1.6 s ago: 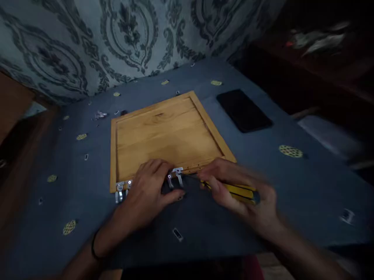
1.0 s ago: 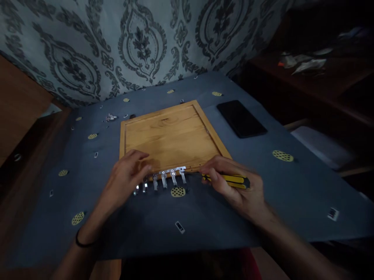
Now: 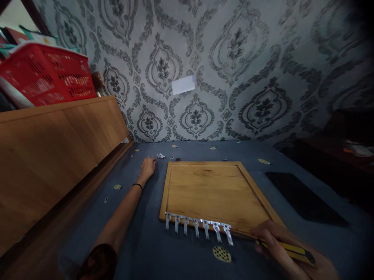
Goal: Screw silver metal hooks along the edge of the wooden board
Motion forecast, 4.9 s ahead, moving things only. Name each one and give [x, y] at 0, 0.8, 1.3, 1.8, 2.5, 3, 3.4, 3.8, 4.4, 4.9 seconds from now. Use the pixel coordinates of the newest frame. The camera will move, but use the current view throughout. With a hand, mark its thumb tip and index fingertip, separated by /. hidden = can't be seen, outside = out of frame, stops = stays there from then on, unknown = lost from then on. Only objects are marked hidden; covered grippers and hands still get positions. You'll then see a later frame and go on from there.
yellow and black screwdriver: [286, 250] [287, 251] [291, 255] [294, 254] [293, 255] stops
right hand: [259, 231]/[260, 248] [261, 229]/[266, 253] [261, 232]/[261, 247] [265, 231]/[268, 252] [265, 234]/[271, 255] [261, 234]/[268, 253] [262, 234]/[270, 255] stops

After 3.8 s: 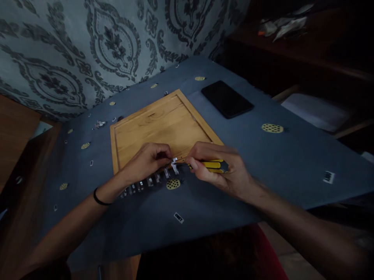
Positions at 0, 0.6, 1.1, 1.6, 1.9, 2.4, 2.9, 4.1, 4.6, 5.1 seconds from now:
yellow and black screwdriver: [209, 165] [209, 165] [209, 166] [209, 166] [209, 166] [208, 166] [207, 166] [191, 132] [185, 139] [183, 143]
left hand: [172, 160]/[170, 164] [173, 160]/[171, 164] [172, 160]/[171, 164] [171, 160]/[173, 165] [171, 161]/[174, 164] [180, 179]/[172, 164] [180, 175]/[172, 165] stops
right hand: [184, 163]/[197, 173] [183, 164]/[197, 173] [184, 164]/[197, 174] [184, 162]/[198, 175] [184, 163]/[197, 174] [186, 161]/[193, 173] [186, 161]/[193, 174] [177, 134]/[184, 136] [170, 142]/[176, 144] [167, 147]/[175, 146]

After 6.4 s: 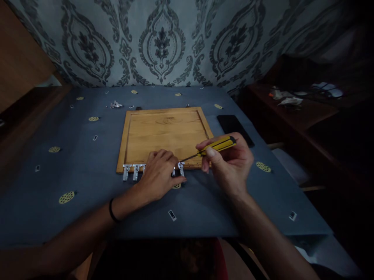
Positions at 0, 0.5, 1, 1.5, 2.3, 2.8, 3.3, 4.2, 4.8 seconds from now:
yellow and black screwdriver: [215, 147] [208, 148] [205, 148] [204, 151] [221, 146] [207, 149] [204, 151] [208, 148] [206, 152]
right hand: [205, 146]/[214, 146] [196, 147]/[208, 148] [202, 148]/[197, 139] [195, 152]/[196, 149] [210, 144]/[217, 146] [197, 147]/[204, 149] [195, 152]/[203, 151] [198, 147]/[209, 147] [193, 153]/[205, 152]

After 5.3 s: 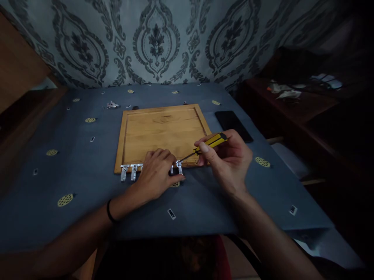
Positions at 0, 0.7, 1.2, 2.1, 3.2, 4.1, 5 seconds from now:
yellow and black screwdriver: [209, 145] [200, 148] [212, 144] [198, 147] [204, 147] [211, 146] [204, 151]
right hand: [197, 143]/[208, 144] [190, 149]/[196, 147] [203, 140]/[213, 144] [191, 150]/[194, 144] [194, 146]/[206, 147] [205, 142]/[216, 148] [191, 155]/[208, 152]

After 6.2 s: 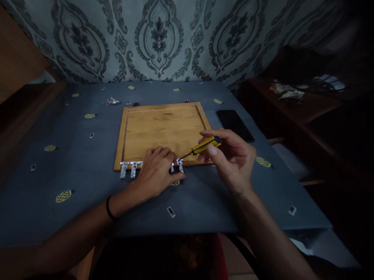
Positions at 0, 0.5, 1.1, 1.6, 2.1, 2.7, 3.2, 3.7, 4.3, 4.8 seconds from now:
yellow and black screwdriver: [204, 146] [207, 146] [207, 145] [202, 147] [219, 145] [207, 147] [203, 150] [221, 143] [205, 147] [201, 149]
right hand: [200, 145]/[200, 138] [199, 144]/[207, 139] [206, 140]/[203, 138] [198, 147]/[196, 143] [214, 140]/[223, 147] [196, 145]/[208, 146] [192, 153]/[199, 150] [220, 139]/[224, 145] [195, 146]/[205, 147] [191, 150]/[197, 153]

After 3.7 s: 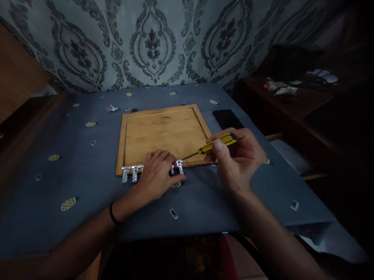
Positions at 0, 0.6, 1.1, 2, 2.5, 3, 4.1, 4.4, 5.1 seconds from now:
yellow and black screwdriver: [216, 144] [202, 149] [198, 151] [205, 147] [203, 147] [202, 149] [207, 148] [203, 149] [197, 150]
right hand: [213, 140]/[219, 146] [192, 148]/[201, 148] [188, 152]/[194, 154] [197, 144]/[203, 151] [194, 145]/[198, 150] [190, 148]/[196, 153] [194, 147]/[203, 152] [192, 148]/[200, 151] [186, 152]/[187, 152]

